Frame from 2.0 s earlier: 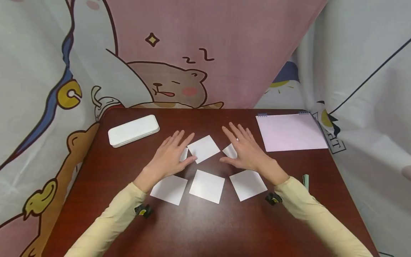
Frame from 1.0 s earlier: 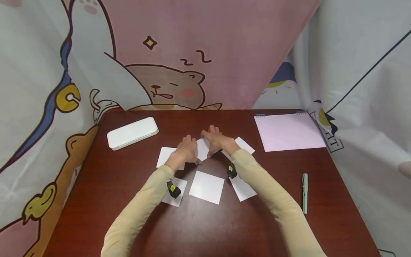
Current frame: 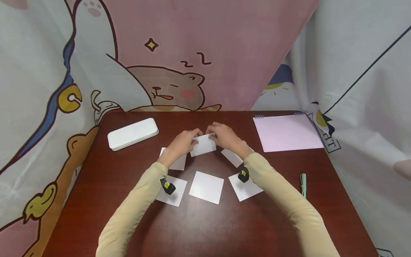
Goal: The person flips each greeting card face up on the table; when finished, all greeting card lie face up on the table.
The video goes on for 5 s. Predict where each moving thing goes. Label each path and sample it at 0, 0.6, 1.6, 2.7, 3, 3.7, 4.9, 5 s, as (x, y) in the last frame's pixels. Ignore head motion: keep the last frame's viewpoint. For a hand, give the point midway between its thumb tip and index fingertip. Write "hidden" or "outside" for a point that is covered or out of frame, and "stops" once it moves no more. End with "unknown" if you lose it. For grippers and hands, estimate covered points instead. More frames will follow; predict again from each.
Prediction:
white greeting card with red lettering: (235, 156) (235, 156) (235, 156) (243, 151) (243, 150) (242, 148) (232, 151) (233, 151)
left hand: (204, 139) (206, 155) (220, 150) (239, 153) (237, 147) (240, 152) (233, 161) (233, 161)
right hand: (213, 136) (217, 154) (230, 149) (245, 150) (245, 143) (253, 149) (245, 158) (245, 158)

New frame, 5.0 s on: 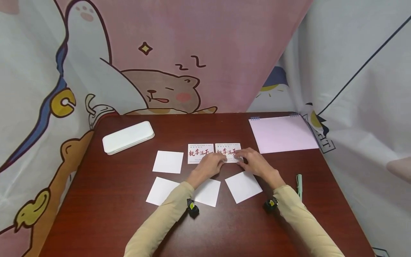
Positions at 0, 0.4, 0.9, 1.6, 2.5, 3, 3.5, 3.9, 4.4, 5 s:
white greeting card with red lettering: (168, 162) (168, 162) (168, 162) (169, 162) (168, 160) (166, 152) (172, 156) stops
left hand: (229, 162) (229, 162) (206, 151) (169, 160) (169, 156) (167, 154) (171, 164) (172, 164) (172, 163) (193, 181)
right hand: (241, 160) (241, 160) (223, 150) (180, 159) (179, 156) (177, 154) (182, 166) (184, 166) (183, 165) (209, 181)

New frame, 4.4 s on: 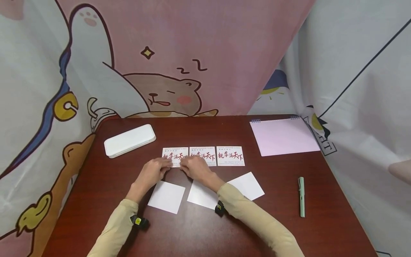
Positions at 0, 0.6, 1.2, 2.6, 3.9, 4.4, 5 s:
white greeting card with red lettering: (202, 195) (202, 195) (205, 195) (204, 182) stops
left hand: (174, 166) (195, 183) (205, 194) (202, 193) (207, 191) (244, 191) (246, 189)
right hand: (185, 167) (210, 183) (218, 196) (219, 193) (222, 188) (252, 188) (253, 184)

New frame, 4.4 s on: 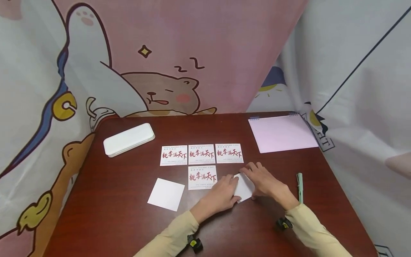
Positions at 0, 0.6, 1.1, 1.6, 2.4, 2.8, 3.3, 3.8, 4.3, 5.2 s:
white greeting card with red lettering: (244, 186) (245, 187) (244, 179) (234, 179) (231, 176) stops
left hand: (243, 188) (245, 186) (242, 179) (237, 191) (232, 189) (229, 188) (186, 182) (166, 188) stops
right hand: (251, 185) (252, 181) (256, 175) (250, 188) (246, 184) (241, 183) (208, 177) (178, 190) (176, 197) (178, 189)

